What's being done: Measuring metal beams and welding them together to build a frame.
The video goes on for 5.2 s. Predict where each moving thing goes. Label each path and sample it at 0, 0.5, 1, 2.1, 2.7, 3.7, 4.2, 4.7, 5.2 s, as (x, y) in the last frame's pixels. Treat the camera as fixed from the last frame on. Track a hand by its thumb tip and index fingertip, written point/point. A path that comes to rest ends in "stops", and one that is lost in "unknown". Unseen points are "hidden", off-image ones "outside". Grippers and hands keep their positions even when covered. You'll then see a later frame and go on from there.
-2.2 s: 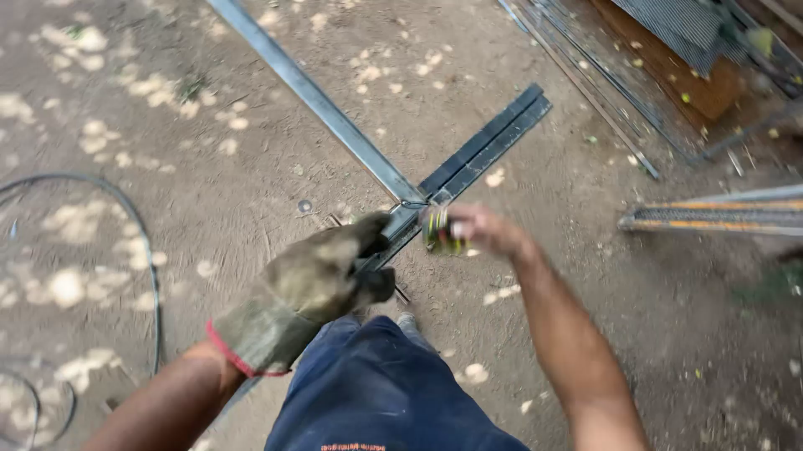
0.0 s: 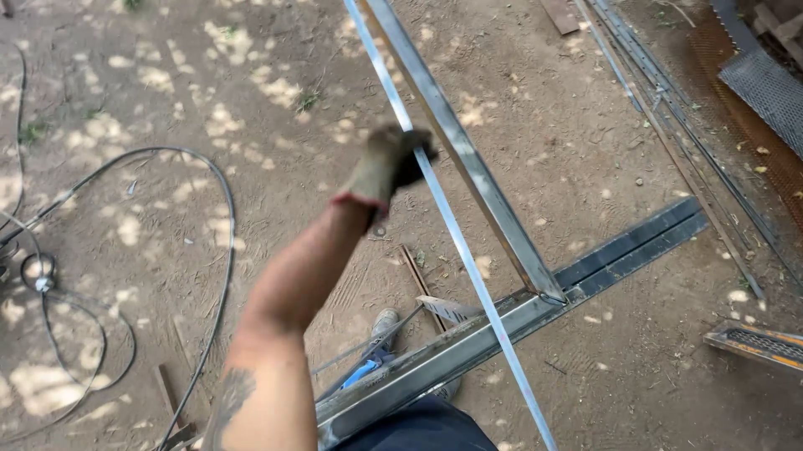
black and yellow tape measure: (547, 441) (521, 397) (525, 398) (464, 289) (533, 371) (553, 375) (565, 368) stops
left hand: (420, 136)/(391, 133) (434, 188)/(424, 177) (375, 43)/(366, 55) (377, 73)/(357, 71) (458, 236)/(455, 251) (511, 287)/(506, 283) (513, 309)/(505, 293) (544, 321)/(544, 303) (572, 321)/(570, 305)

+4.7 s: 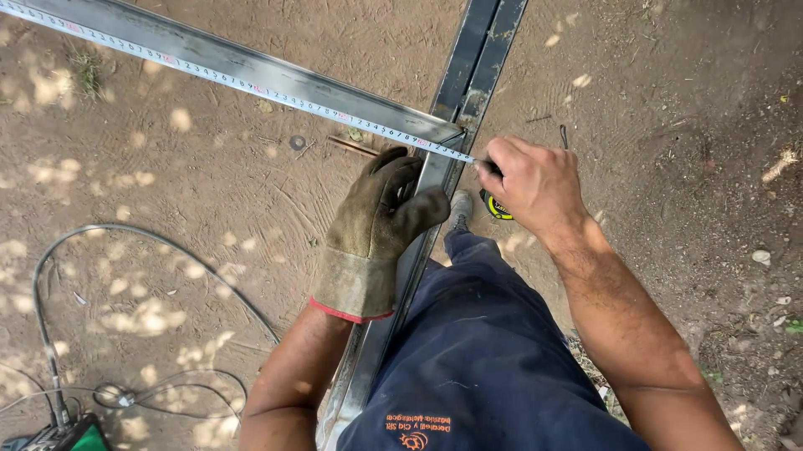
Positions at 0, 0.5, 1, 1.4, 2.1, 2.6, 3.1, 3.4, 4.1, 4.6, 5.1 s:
black and yellow tape measure: (497, 200) (498, 204) (499, 204) (500, 204) (482, 324) outside outside outside outside outside outside
left hand: (438, 188)/(426, 167) (451, 191)/(440, 167) (449, 190)/(439, 164) (456, 189)/(440, 162) (392, 350)/(371, 342) outside outside outside outside outside outside
right hand: (476, 162)/(496, 169) (479, 165)/(493, 172) (480, 168)/(494, 173) (483, 166)/(494, 174) (441, 321)/(424, 312) outside outside outside outside outside outside

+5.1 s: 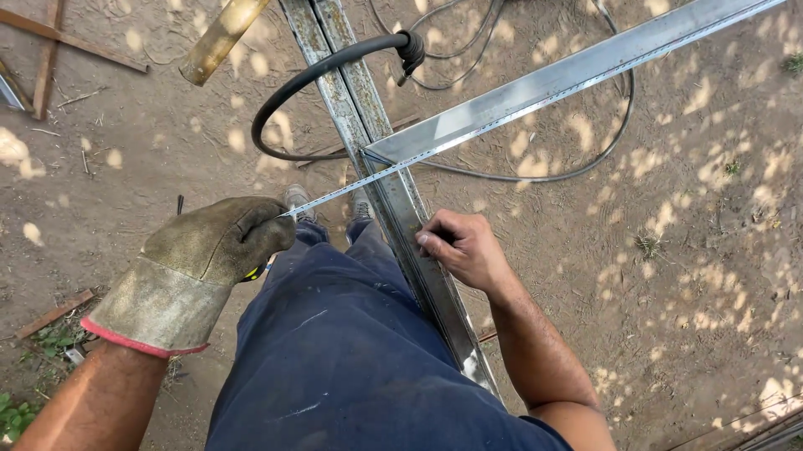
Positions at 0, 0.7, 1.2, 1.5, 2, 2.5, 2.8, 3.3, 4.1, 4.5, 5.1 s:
right hand: (418, 237)/(424, 246) (418, 235)/(427, 244) (415, 236)/(425, 248) (415, 237)/(426, 246) (422, 217)/(421, 221) (410, 174)/(412, 180) (409, 171)/(412, 180) (408, 173)/(411, 178) (407, 171)/(410, 176) stops

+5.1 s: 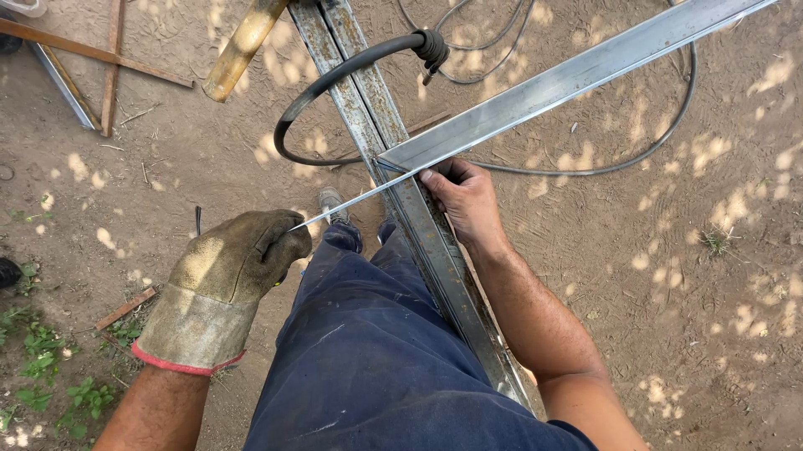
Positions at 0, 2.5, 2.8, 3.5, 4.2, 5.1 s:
black and yellow tape measure: (279, 274) outside outside outside outside outside
left hand: (296, 243)/(303, 232) outside outside outside outside outside
right hand: (422, 173)/(424, 173) outside outside outside outside outside

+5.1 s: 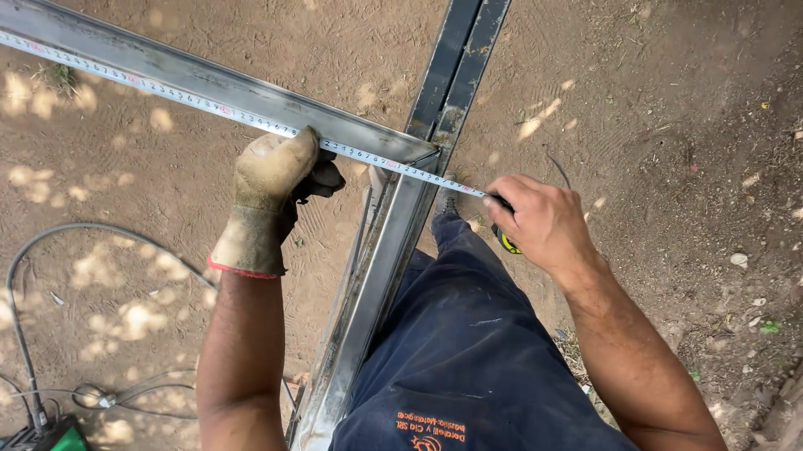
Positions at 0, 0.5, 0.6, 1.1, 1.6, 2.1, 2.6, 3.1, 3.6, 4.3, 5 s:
black and yellow tape measure: (507, 233) (506, 234) (506, 233) (506, 231) (507, 231) (507, 230) (506, 230) (508, 233) (487, 281) (431, 423) outside
left hand: (322, 127)/(336, 156) (312, 125)/(327, 154) (310, 123)/(325, 150) (310, 121)/(328, 144) (319, 122)/(329, 155) (308, 118)/(321, 148) (311, 122)/(319, 147) (304, 123)/(304, 136) (324, 296)/(329, 295) outside outside
right hand: (483, 197)/(490, 198) (485, 197)/(495, 201) (486, 196)/(494, 200) (487, 195)/(497, 201) (489, 195)/(499, 200) (490, 195)/(499, 201) (488, 198)/(499, 200) (489, 200)/(496, 198) (453, 274)/(443, 264) (393, 432)/(399, 443) outside

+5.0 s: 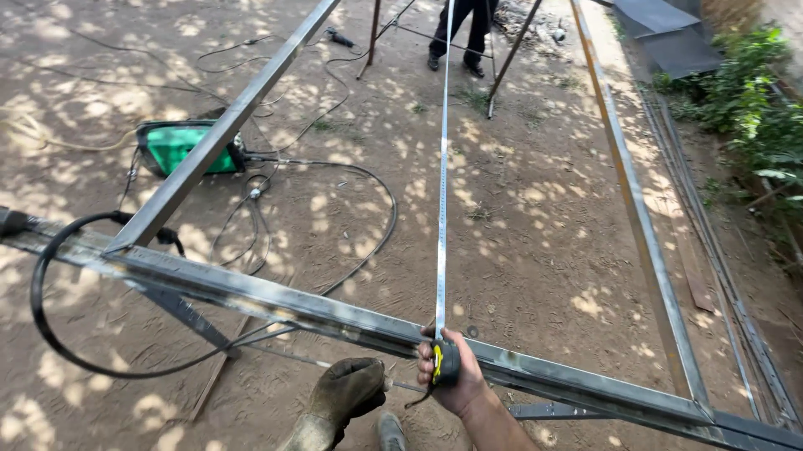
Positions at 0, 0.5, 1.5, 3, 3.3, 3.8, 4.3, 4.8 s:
black and yellow tape measure: (444, 362) (433, 276) (300, 292) outside outside outside stops
black welding torch with hose: (168, 237) (168, 237) (168, 237) (168, 237) (168, 237) (156, 240) (66, 181) (198, 335)
left hand: (379, 370)/(369, 377) (333, 387)/(330, 393) (153, 440)/(161, 448) outside outside outside outside outside
right hand: (440, 330)/(425, 332) (429, 258)/(421, 262) (291, 278)/(285, 284) outside outside (71, 225)/(106, 219) outside (47, 375)/(123, 317)

